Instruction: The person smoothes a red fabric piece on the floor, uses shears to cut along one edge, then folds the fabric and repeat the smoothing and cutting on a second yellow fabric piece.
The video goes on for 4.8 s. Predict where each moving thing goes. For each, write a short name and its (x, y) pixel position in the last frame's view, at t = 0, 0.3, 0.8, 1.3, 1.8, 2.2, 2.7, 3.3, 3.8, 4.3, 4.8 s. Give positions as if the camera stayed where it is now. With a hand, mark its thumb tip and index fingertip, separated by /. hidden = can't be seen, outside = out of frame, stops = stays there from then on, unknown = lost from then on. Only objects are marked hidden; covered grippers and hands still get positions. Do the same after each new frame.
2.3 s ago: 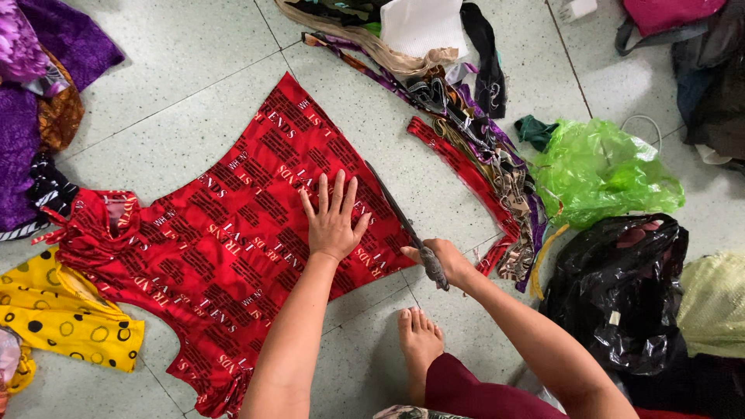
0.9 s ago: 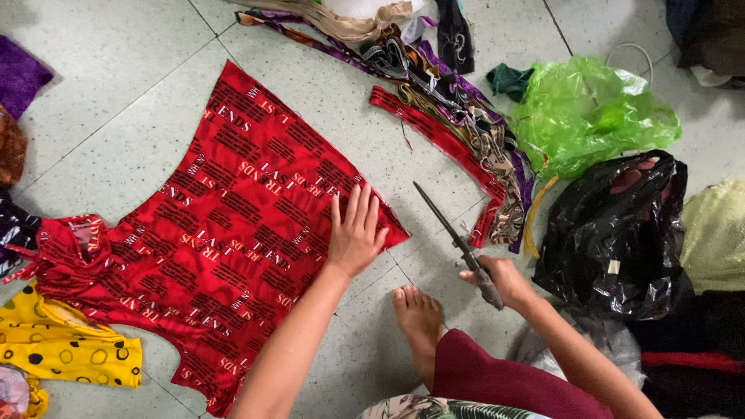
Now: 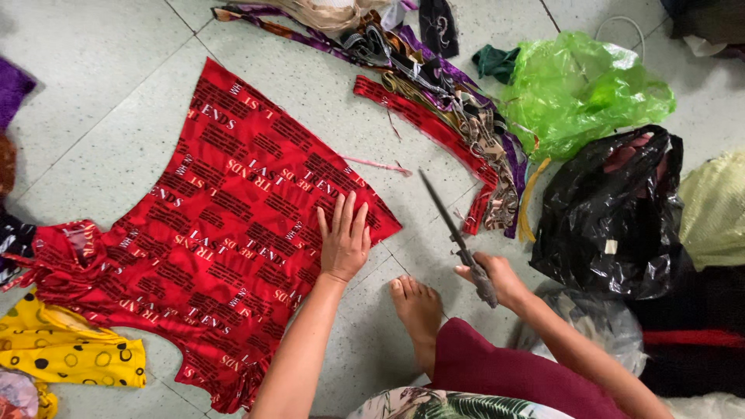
large dark tailor's shears: (461, 247) (419, 215) (450, 225) (426, 240) (396, 226) (388, 220) (391, 219) (371, 212) (376, 209) (362, 205) (364, 203)
long thin red fabric trimming: (378, 165) (381, 166) (306, 88) stops
left hand: (368, 232)/(368, 208) (370, 232)/(368, 205) (355, 198)/(336, 165) (346, 204)/(326, 169) stops
right hand: (458, 275)/(475, 281) (417, 249)/(439, 251) (444, 264)/(461, 265) (440, 261)/(451, 271) (395, 255)/(422, 253) (388, 249)/(416, 246) (393, 245)/(414, 250) (372, 239)/(401, 242) (379, 234)/(403, 243) (367, 234)/(392, 238) (362, 227)/(392, 233)

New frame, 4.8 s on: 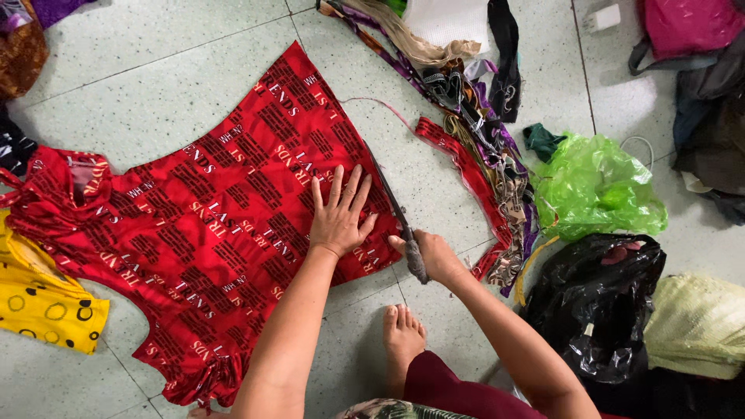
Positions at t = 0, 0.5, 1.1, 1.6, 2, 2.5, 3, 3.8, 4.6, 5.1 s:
large dark tailor's shears: (404, 225) (414, 220) (461, 307) (481, 287) (474, 290) stops
long thin red fabric trimming: (378, 102) (378, 102) (378, 102) (378, 102) (378, 102) (378, 102) (362, 82) (401, 106) (430, 106) (430, 106)
left hand: (376, 221)/(372, 181) (376, 219)/(374, 181) (408, 257)/(416, 221) (253, 298)/(259, 286) (199, 316)/(194, 298) (217, 279)/(181, 257) (217, 277)/(181, 256) (291, 163)/(271, 121) (318, 149)/(295, 106) (254, 353)/(246, 350)
right hand: (389, 246)/(410, 259) (402, 242)/(415, 266) (455, 337)/(472, 346) (467, 308)/(489, 315) (457, 236)/(465, 253) (368, 96)/(379, 63) (356, 85)/(358, 88) (415, 69)/(412, 57) (421, 173)/(423, 153) (424, 281)/(417, 275)

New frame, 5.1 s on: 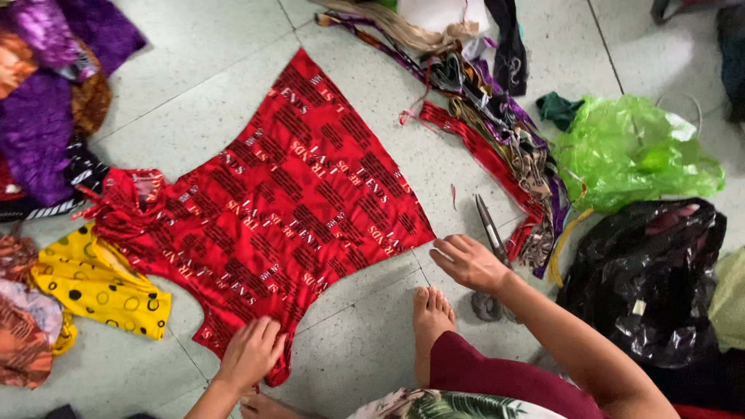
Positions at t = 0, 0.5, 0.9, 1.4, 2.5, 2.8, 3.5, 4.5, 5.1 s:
red printed garment: (274, 218) (270, 233) (279, 240) (280, 250) (286, 242) stops
left hand: (286, 341)/(279, 337) (289, 344)/(283, 339) (288, 357)/(283, 344) (197, 314)/(204, 298) (210, 276)/(204, 270) (223, 284)/(214, 280) (208, 258)/(208, 254) (216, 277)/(216, 256) (212, 240)/(205, 238)
right hand: (440, 265)/(431, 258) (427, 250)/(425, 252) (435, 257)/(435, 261) (388, 188)/(385, 179) (380, 160)/(378, 152) stops

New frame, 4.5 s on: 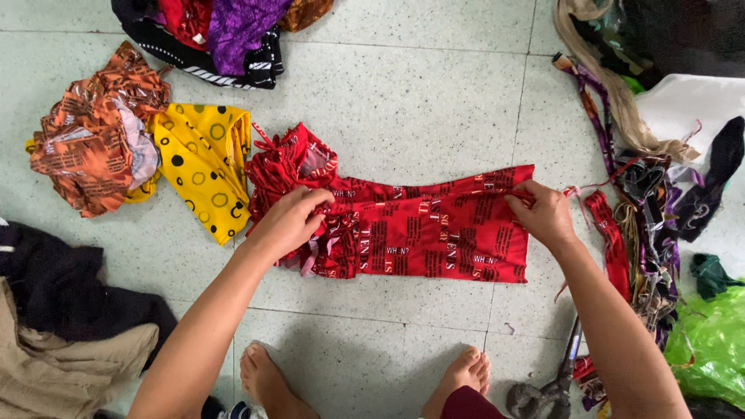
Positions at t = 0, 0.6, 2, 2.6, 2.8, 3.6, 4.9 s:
left hand: (322, 226)/(333, 209) (329, 189)/(324, 183) (325, 195)/(318, 188) (323, 222)/(333, 214) (322, 219)/(324, 211) (322, 219)/(326, 205) (332, 192)/(341, 182)
right hand: (512, 206)/(516, 199) (511, 206)/(515, 200) (520, 186)/(529, 180) (524, 189)/(528, 181) (522, 188)/(528, 181) (494, 183)/(501, 171) (349, 214)/(350, 214)

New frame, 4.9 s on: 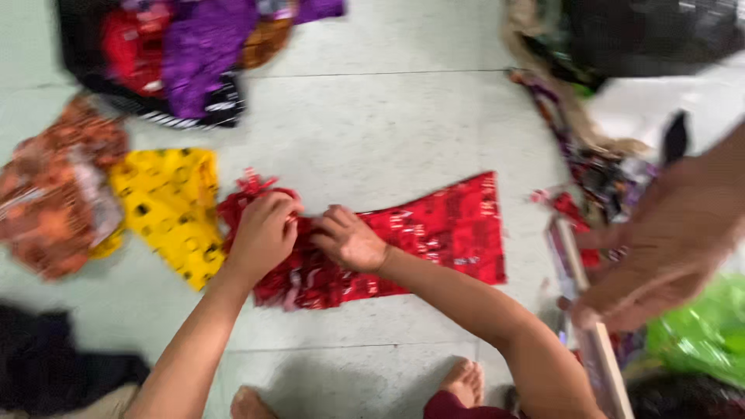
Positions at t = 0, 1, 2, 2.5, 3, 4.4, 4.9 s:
smartphone in beige case: (588, 320) (652, 303) (607, 375) (593, 396) (592, 378) (595, 353) (566, 366)
left hand: (296, 227)/(303, 215) (557, 241)/(590, 246) (440, 368)/(566, 366) (491, 367)/(523, 341) (259, 235)/(256, 228) (280, 222)/(267, 216) (300, 232)/(284, 236)
right hand: (315, 247)/(317, 246) (551, 318)/(585, 273) unknown

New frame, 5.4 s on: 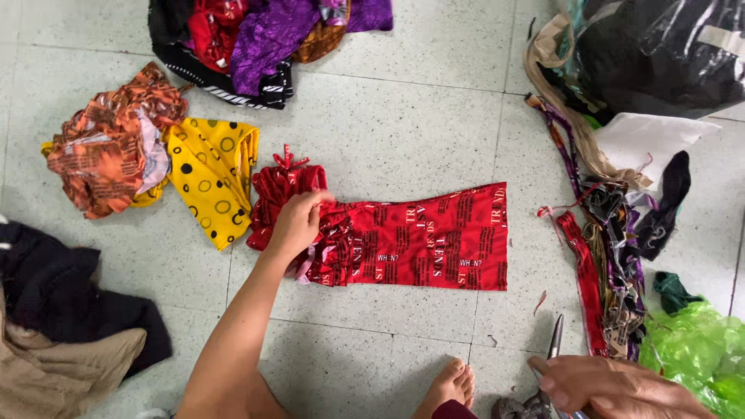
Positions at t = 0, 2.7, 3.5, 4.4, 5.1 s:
red printed garment: (380, 239) (373, 239) (370, 242) (375, 240) (449, 220)
smartphone in beige case: (556, 389) (531, 363) (491, 406) (601, 213) (634, 151)
left hand: (315, 215)/(335, 206) (341, 197)/(337, 194) (346, 202)/(341, 197) (334, 203)/(330, 206) (552, 268)/(569, 239)
right hand: outside/(587, 401) outside/(480, 393) outside/(398, 389) (670, 270)/(529, 208) (690, 213)/(565, 129)

